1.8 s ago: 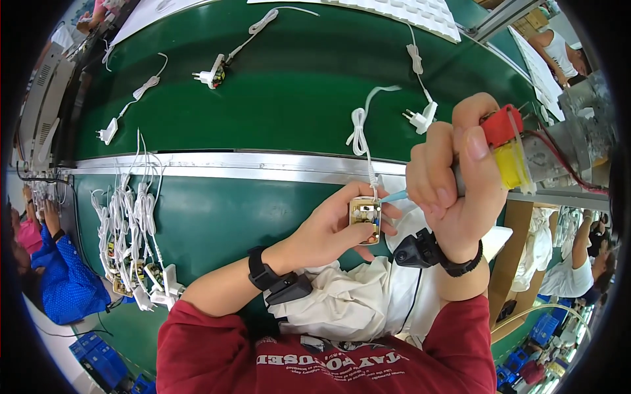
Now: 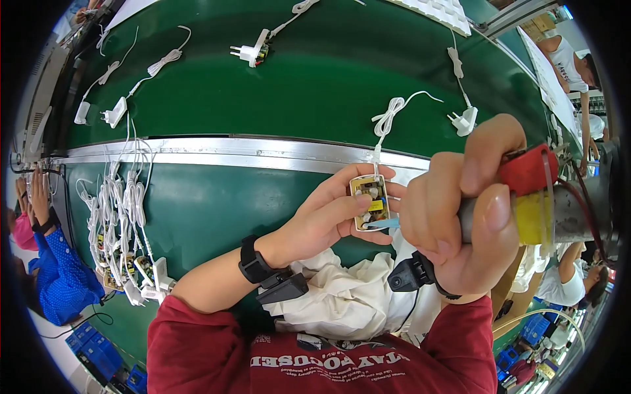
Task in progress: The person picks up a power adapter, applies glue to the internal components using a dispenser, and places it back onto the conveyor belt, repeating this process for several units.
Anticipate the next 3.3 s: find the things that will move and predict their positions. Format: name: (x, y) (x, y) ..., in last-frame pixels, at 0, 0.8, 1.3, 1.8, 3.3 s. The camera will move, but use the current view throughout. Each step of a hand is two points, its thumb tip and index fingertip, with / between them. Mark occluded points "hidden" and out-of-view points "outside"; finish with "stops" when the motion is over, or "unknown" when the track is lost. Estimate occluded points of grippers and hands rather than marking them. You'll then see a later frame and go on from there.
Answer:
glue dispenser with blue nozzle: (518, 217) hidden hidden (563, 116) (497, 169)
white power adapter with cord: (370, 202) (431, 105) stops
white power adapter with cord: (254, 51) outside (402, 210) (391, 189) (367, 182)
left hand: (368, 195)/(390, 171) (412, 25)/outside (402, 212)/(417, 176) (400, 197)/(415, 161) (362, 176)/(383, 153)

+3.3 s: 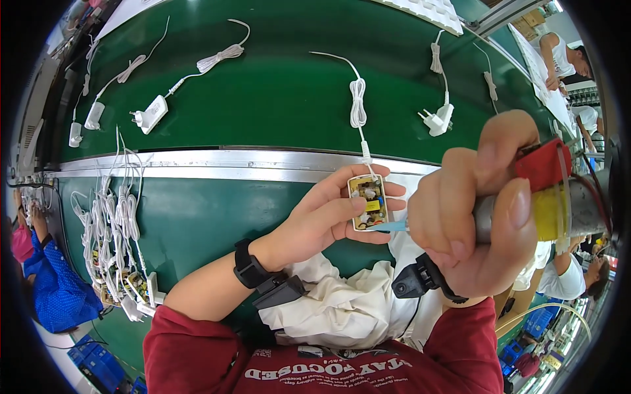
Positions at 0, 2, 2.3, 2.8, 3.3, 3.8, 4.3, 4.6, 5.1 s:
glue dispenser with blue nozzle: (532, 215) hidden (602, 220) (557, 214) (462, 325) (393, 326) (390, 328) hidden hidden
white power adapter with cord: (368, 202) (376, 101) stops
white power adapter with cord: (151, 114) (350, 260) (344, 248) (347, 247) (337, 237) (328, 228) (330, 231) (333, 244) (408, 136)
left hand: (363, 199)/(385, 171) (342, 253)/(373, 206) (351, 267)/(375, 213) (351, 262)/(375, 214) unknown

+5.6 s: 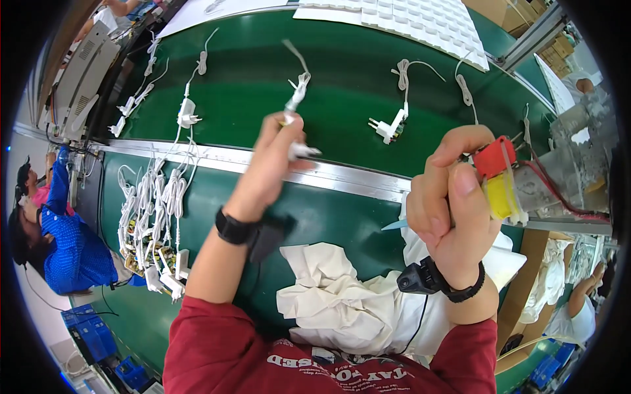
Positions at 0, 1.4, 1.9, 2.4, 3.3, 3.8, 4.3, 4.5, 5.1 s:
glue dispenser with blue nozzle: (489, 199) (440, 129) (409, 158) (389, 169) (461, 183) (515, 235) (506, 239) (501, 211) (463, 160)
white power adapter with cord: (294, 136) (374, 206) (363, 200) (363, 201) (368, 178) (408, 135) stops
white power adapter with cord: (186, 113) (186, 113) (186, 113) (186, 113) (186, 113) (186, 113) (313, 128) (338, 180) (375, 223)
left hand: (299, 130)/(294, 123) (376, 198)/(387, 177) (360, 192)/(374, 174) (351, 187)/(371, 177) (372, 170)/(385, 152) (354, 114)/(335, 80) (324, 139)/(322, 126) (354, 173)/(360, 164) (375, 208)/(384, 190)
right hand: (463, 162)/(440, 156) (431, 106)/(421, 119) (404, 137)/(397, 145) (389, 161)/(382, 160) (443, 168)/(424, 151) (489, 199)/(468, 183) (476, 207)/(456, 189) (476, 176)/(455, 169) (454, 128)/(427, 127)

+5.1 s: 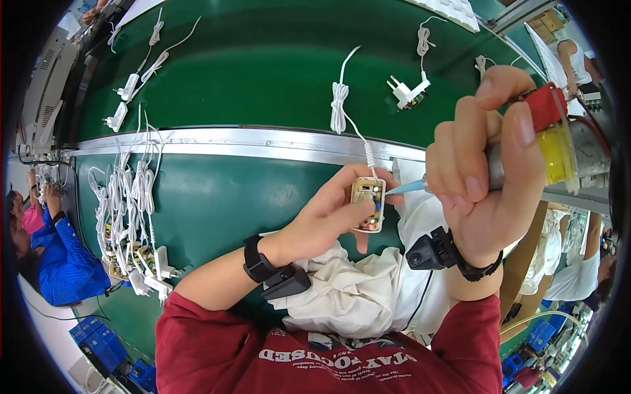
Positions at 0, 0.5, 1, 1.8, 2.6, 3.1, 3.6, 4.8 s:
glue dispenser with blue nozzle: (540, 158) (513, 151) (500, 166) (465, 200) (445, 219) (525, 232) hidden hidden
white power adapter with cord: (368, 204) (367, 208) (370, 205) hidden (350, 202) (361, 208) (353, 91) (403, 115)
white power adapter with cord: (117, 117) (117, 117) (117, 117) (117, 117) (117, 117) (117, 117) (117, 117) (282, 126)
right hand: (527, 98)/(478, 90) (501, 97)/(466, 108) unknown

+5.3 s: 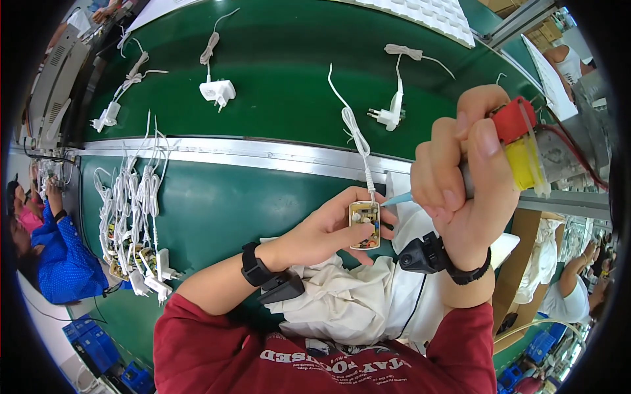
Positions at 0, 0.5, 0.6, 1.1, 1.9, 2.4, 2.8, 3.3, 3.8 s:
glue dispenser with blue nozzle: (506, 167) (464, 177) (456, 179) (448, 175) (409, 193) (392, 206) (414, 207) (530, 301) hidden
white power adapter with cord: (365, 225) (359, 228) (359, 227) (360, 225) (342, 205) (343, 208) (346, 208) (388, 146) (414, 125)
white power adapter with cord: (217, 92) (217, 92) (217, 92) (217, 92) (217, 92) (217, 92) (217, 92) (217, 92) (349, 99)
left hand: (371, 222)/(386, 199) (357, 233)/(373, 202) (358, 232)/(374, 201) (361, 230)/(376, 198) (334, 202)/(351, 179) (324, 199)/(350, 180) (332, 200)/(358, 180) (403, 166)/(409, 126) (366, 110)/(340, 83)

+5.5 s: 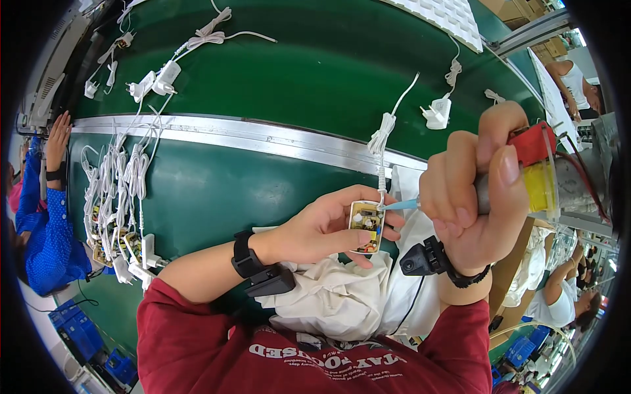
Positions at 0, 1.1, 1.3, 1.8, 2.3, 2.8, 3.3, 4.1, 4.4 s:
glue dispenser with blue nozzle: (523, 189) (481, 238) (472, 228) (568, 281) hidden hidden (597, 234) (553, 146) (554, 150)
white power adapter with cord: hidden (359, 212) (358, 211) (367, 218) (396, 89) (450, 102) stops
white power adapter with cord: (167, 78) (167, 78) (167, 78) (167, 78) (167, 78) (202, 37) (419, 221) (406, 199) (405, 201)
right hand: (514, 135)/(490, 148) (476, 196)/(449, 190) (463, 202)/(441, 193) (587, 239)/(523, 174) unknown

